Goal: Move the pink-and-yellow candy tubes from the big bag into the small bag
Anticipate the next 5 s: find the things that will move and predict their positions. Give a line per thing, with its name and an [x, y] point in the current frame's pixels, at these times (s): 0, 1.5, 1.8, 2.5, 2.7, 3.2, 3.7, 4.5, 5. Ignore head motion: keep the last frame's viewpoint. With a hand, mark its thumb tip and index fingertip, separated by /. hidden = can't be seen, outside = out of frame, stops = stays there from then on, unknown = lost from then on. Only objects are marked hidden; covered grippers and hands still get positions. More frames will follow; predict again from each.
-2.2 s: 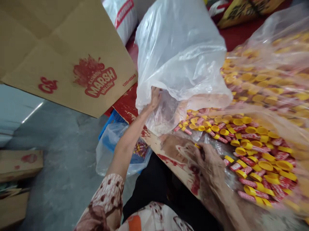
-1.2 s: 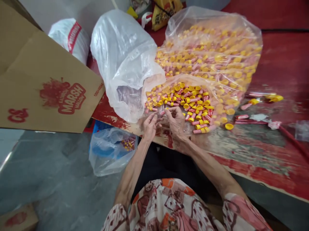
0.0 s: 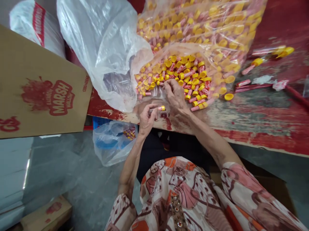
pink candy tube with yellow cap: [161, 108] hidden [130, 95] [159, 111] [167, 112] [164, 115] hidden hidden hidden
pink candy tube with yellow cap: hidden [157, 96] [161, 91] [161, 100] [169, 102] [163, 107] [157, 106] [149, 105] [132, 119]
left hand: [158, 106]/[157, 106] [126, 83]/[126, 82] [129, 83]/[125, 85] [157, 101]/[156, 99] [166, 103]/[164, 101] [163, 107]/[160, 105] [155, 106]/[153, 107] [150, 105]/[150, 103] [131, 119]/[130, 117]
right hand: [163, 79]/[161, 88] [155, 98]/[155, 100] [158, 91]/[161, 94] [167, 72]/[160, 90] [163, 71]/[156, 90] [159, 76]/[153, 91] [165, 80]/[163, 87] [167, 88]/[163, 82] [166, 88]/[164, 85]

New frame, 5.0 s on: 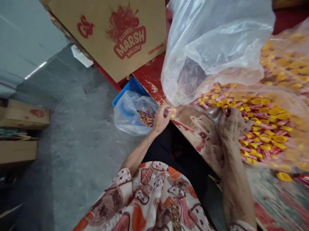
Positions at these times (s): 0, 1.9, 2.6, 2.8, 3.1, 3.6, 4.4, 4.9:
pink candy tube with yellow cap: hidden [226, 117] [222, 131] [218, 128] hidden hidden hidden hidden
pink candy tube with yellow cap: hidden hidden hidden hidden hidden hidden [211, 108] [196, 109]
left hand: [171, 111]/[171, 108] [225, 120]/[218, 114] [230, 129]/[215, 125] [223, 124]/[211, 124] [207, 119]/[202, 117] [203, 119]/[199, 121] [190, 112]/[193, 111] unknown
right hand: [223, 114]/[223, 110] [241, 98]/[224, 109] [238, 100]/[216, 106] [239, 101]/[219, 106] [239, 124]/[235, 120] [231, 127]/[229, 124] [210, 107]/[208, 106] [197, 110]/[193, 110]

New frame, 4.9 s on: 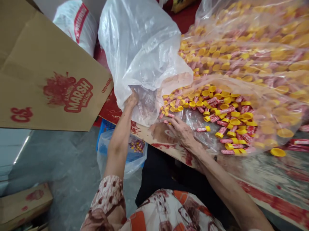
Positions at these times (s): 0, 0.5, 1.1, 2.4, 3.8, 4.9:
pink candy tube with yellow cap: hidden [143, 106] [169, 133] [173, 140] hidden hidden
pink candy tube with yellow cap: [167, 121] [169, 115] hidden [175, 130] hidden hidden
translucent white plastic bag: [142, 51] [142, 51] [142, 51] [142, 51] [142, 51] [138, 57]
right hand: [168, 123]/[166, 124] [171, 118]/[171, 118] [172, 120]/[173, 118] [209, 98]/[187, 107] [205, 126]/[203, 124] [172, 127]/[170, 125]

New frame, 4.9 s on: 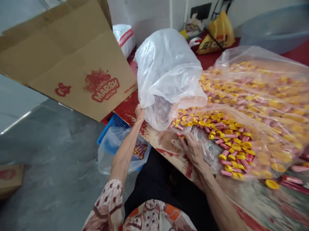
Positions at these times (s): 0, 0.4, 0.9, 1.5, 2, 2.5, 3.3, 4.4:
pink candy tube with yellow cap: [181, 135] [179, 136] [179, 136] [183, 134] [194, 149] hidden hidden hidden
left hand: [145, 106]/[144, 104] [138, 104]/[137, 100] [165, 113]/[163, 110] [169, 124]/[169, 122] [193, 145]/[188, 142] unknown
right hand: [180, 137]/[178, 136] [181, 138]/[176, 135] [180, 138]/[176, 136] [184, 134]/[184, 134] [207, 125]/[190, 132] [206, 129]/[186, 131] [196, 131]/[193, 126] [197, 129]/[198, 131]

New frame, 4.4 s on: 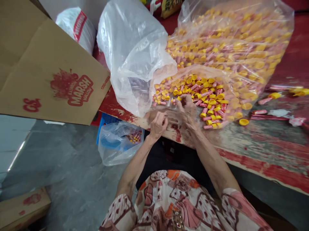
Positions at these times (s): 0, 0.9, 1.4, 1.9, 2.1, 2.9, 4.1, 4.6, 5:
pink candy tube with yellow cap: hidden [164, 111] [153, 105] [144, 101] [142, 100] [160, 120] [177, 128] [165, 129] [161, 125]
pink candy tube with yellow cap: hidden [175, 103] [172, 108] [171, 110] [171, 110] [170, 110] [181, 117] [170, 117] [165, 120]
left hand: [165, 117]/[168, 115] [168, 99]/[164, 101] [162, 112]/[164, 111] [144, 92]/[145, 89] [143, 92]/[142, 90] [163, 107]/[162, 106] [184, 117]/[181, 115] [170, 116]/[168, 116] [167, 114]/[164, 115]
right hand: [175, 99]/[178, 100] [176, 94]/[179, 100] [179, 93]/[180, 99] [176, 98]/[176, 102] [179, 97]/[179, 100] [171, 97]/[173, 103] [184, 85]/[170, 100] [195, 86]/[183, 96] [173, 100]/[171, 100]

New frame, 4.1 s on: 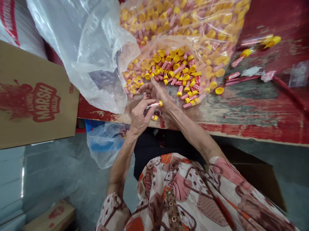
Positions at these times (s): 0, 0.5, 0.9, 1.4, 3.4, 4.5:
pink candy tube with yellow cap: [154, 117] [146, 120] [143, 117] hidden hidden hidden
pink candy tube with yellow cap: [156, 104] [148, 107] [144, 111] [140, 115] hidden hidden
left hand: [157, 105]/[156, 102] [146, 107]/[145, 106] [145, 104]/[143, 106] [137, 107]/[137, 108] [114, 83]/[113, 82] [138, 107]/[138, 108]
right hand: [147, 68]/[141, 88] [162, 65]/[155, 80] [146, 88]/[144, 88] [148, 97]/[146, 96] [151, 80]/[158, 84] [149, 98]/[148, 99]

